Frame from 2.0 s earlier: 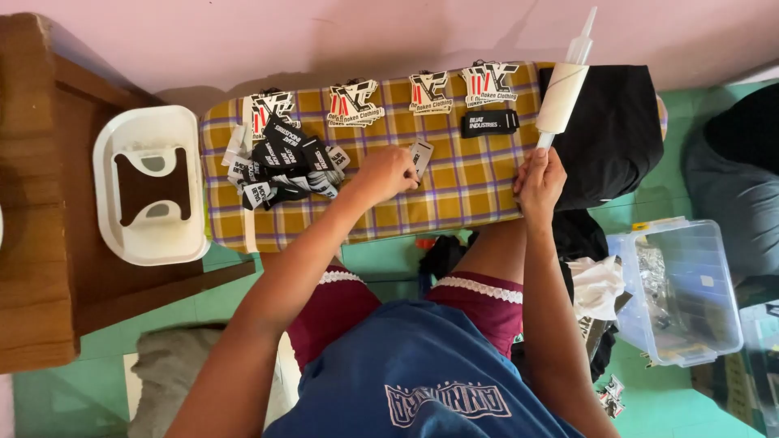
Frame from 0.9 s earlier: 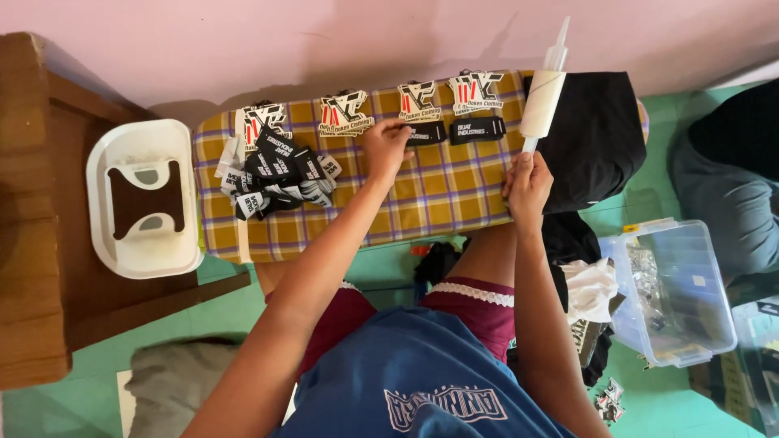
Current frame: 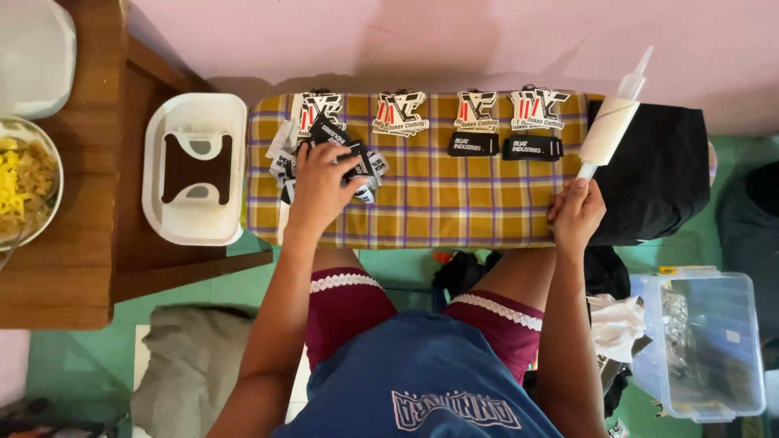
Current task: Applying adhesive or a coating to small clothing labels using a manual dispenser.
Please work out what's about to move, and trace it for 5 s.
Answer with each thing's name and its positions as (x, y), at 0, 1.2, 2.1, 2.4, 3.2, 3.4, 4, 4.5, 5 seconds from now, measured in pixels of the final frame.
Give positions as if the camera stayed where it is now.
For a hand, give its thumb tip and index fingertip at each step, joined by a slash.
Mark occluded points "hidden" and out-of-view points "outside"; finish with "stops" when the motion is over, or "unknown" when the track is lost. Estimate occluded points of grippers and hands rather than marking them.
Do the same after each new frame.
syringe dispenser with cream paper roll: (609, 130) (604, 137) (511, 216) (466, 218) (489, 207) (509, 202) (511, 198) (463, 202) (529, 205)
black clothing label with white lettering: (354, 162) (455, 210) (458, 209) (456, 208) (454, 210) (458, 210) (456, 211) (448, 213) (467, 210)
left hand: (367, 179)/(360, 164) (447, 245)/(450, 220) (447, 236)/(440, 222) (446, 235)/(438, 222) (446, 236)/(439, 222) (445, 236)/(440, 222) (444, 237)/(437, 223) (443, 237)/(437, 225) (480, 239)/(478, 224)
right hand: (587, 179)/(563, 189) (578, 185)/(559, 194) (503, 272)/(488, 274) (477, 273)/(467, 278) (497, 270)/(485, 274) (505, 267)/(492, 268) (513, 269)/(497, 271) (481, 270)/(472, 276) (520, 274)/(508, 276)

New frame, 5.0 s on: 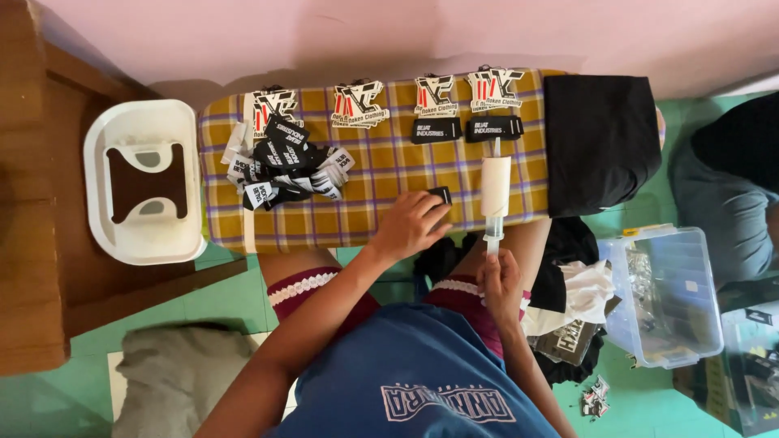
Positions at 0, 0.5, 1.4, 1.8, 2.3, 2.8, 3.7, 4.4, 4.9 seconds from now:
syringe dispenser with cream paper roll: (495, 186) (505, 186) (435, 193) (430, 195) (432, 192) (511, 206) (510, 192) (475, 89) (453, 87)
black clothing label with white lettering: (436, 197) (445, 212) (413, 194) (407, 192) (411, 195) (416, 197) (449, 209) (438, 133) (432, 132)
left hand: (451, 224)/(448, 210) (444, 204)/(455, 196) (415, 221)/(409, 198) (413, 221)/(408, 198) (413, 221)/(408, 198) (438, 238)/(433, 209) (451, 185)/(453, 168) (424, 131)/(418, 113) (419, 130)/(414, 117)
right hand: (494, 255)/(482, 258) (501, 253)/(487, 255) (453, 272)/(444, 264) (447, 273)/(436, 271) (450, 277)/(441, 268) (461, 254)/(469, 266) (452, 219)/(469, 233) (452, 138)/(469, 143) (451, 129)/(465, 130)

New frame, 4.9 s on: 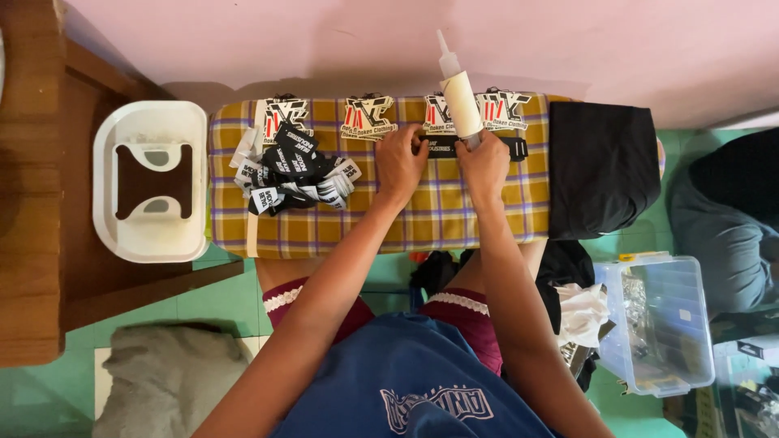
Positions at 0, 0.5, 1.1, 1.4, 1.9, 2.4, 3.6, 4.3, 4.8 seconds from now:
syringe dispenser with cream paper roll: (463, 105) (508, 139) (531, 176) (535, 184) (527, 221) (483, 225) (442, 223) stops
black clothing label with white lettering: (296, 137) (296, 137) (296, 137) (299, 142) (424, 217) (428, 218) (417, 222) stops
left hand: (427, 144)/(422, 131) (405, 174)/(406, 168) (317, 157)/(298, 140) (313, 145)/(310, 143) (420, 224)/(424, 221) (411, 236)/(416, 219) (414, 236)/(412, 234) stops
right hand: (458, 145)/(471, 146) (480, 153)/(485, 173) (490, 174)/(476, 186) (491, 177)/(476, 188) (477, 222)/(479, 229) (488, 252)/(474, 232) (455, 254)/(464, 257) stops

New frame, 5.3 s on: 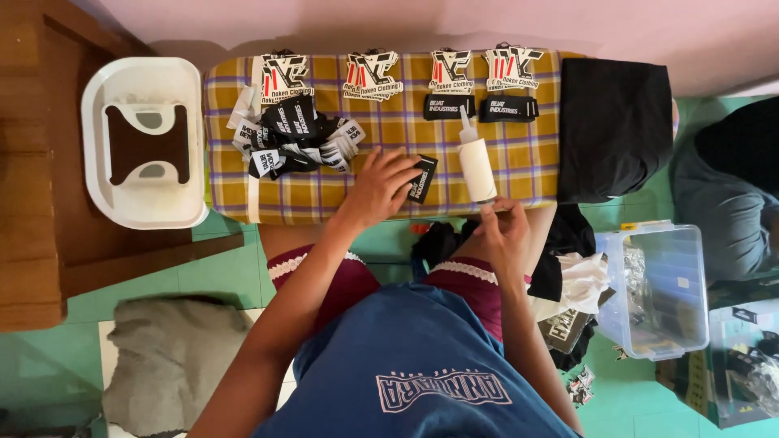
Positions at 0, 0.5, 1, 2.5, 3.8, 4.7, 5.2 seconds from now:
syringe dispenser with cream paper roll: (477, 170) (439, 183) (461, 175) (474, 163) (608, 118) (597, 113) (599, 110)
black clothing label with white lettering: (421, 179) (421, 184) (434, 181) (430, 181) (452, 103) (447, 109) (447, 110)
left hand: (414, 184)/(422, 174) (427, 199)/(416, 164) (429, 195)/(425, 178) (428, 198)/(422, 193) (450, 110)/(453, 104) (436, 101)/(438, 99) (412, 108)/(408, 103)
right hand: (490, 205)/(493, 211) (448, 219)/(463, 220) (466, 212)/(479, 214) (486, 211)/(499, 210) (554, 147)/(577, 134) (549, 143)/(581, 129) (557, 148)/(563, 135)

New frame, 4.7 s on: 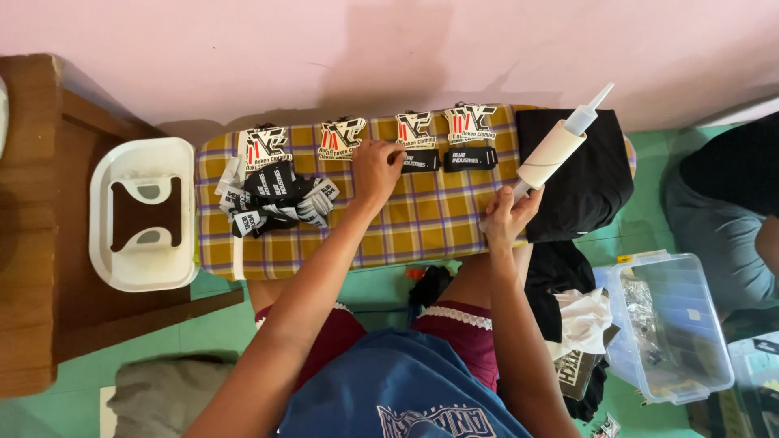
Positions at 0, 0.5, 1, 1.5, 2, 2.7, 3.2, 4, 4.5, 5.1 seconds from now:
syringe dispenser with cream paper roll: (550, 153) (551, 151) (550, 152) (550, 151) (550, 150) (547, 146) (551, 149) (489, 227) (471, 239) (440, 228)
black clothing label with white lettering: hidden hidden hidden hidden hidden (371, 190) (350, 216) (420, 223) (420, 223) (412, 224)
black clothing label with white lettering: hidden hidden hidden hidden hidden (340, 176) (340, 176) (348, 172) (312, 169) (305, 174)
left hand: (405, 153)/(406, 152) (379, 162)/(375, 158) (279, 193)/(278, 196) (283, 194)/(277, 191) (277, 186)/(274, 184) (362, 197)/(365, 196) (356, 214)/(352, 209) (349, 211)/(372, 186) (303, 169)/(307, 170) (409, 265)/(408, 230)
right hand: (511, 184)/(540, 169) (519, 187)/(524, 176) (518, 186)/(524, 178) (517, 185)/(527, 173) (517, 185)/(528, 172) (516, 187)/(528, 170) (518, 188)/(531, 173) (493, 262)/(473, 251) (476, 272)/(461, 267) (447, 258)/(437, 261)

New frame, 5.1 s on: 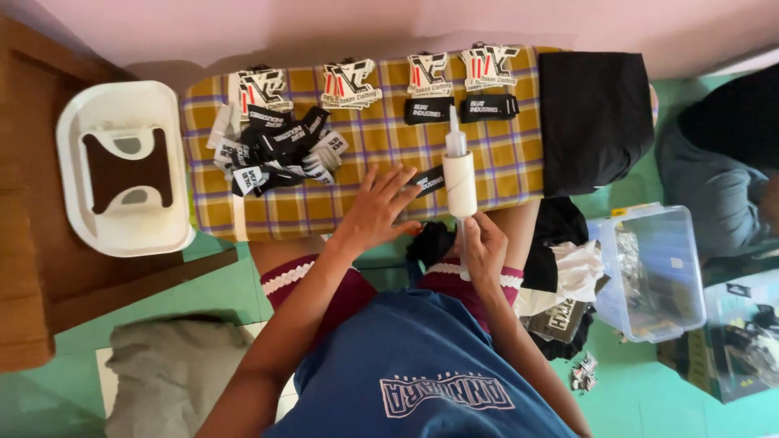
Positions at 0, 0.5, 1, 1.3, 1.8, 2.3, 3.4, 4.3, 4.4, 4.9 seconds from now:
syringe dispenser with cream paper roll: (460, 185) (429, 193) (455, 182) (434, 194) (453, 179) (460, 171) (439, 177) (469, 168) stops
left hand: (423, 224)/(423, 187) (417, 223)/(411, 200) (418, 215)/(412, 198) (411, 216)/(404, 201) (407, 216)/(411, 205) (409, 213)/(412, 204) (406, 215)/(411, 206) (416, 217)/(416, 199) stops
right hand: (468, 217)/(455, 220) (438, 223)/(441, 222) (460, 216)/(465, 224) (442, 230)/(452, 233) (459, 219)/(469, 226) (467, 213)/(480, 222) (455, 220)/(476, 226) (477, 222)/(493, 233) stops

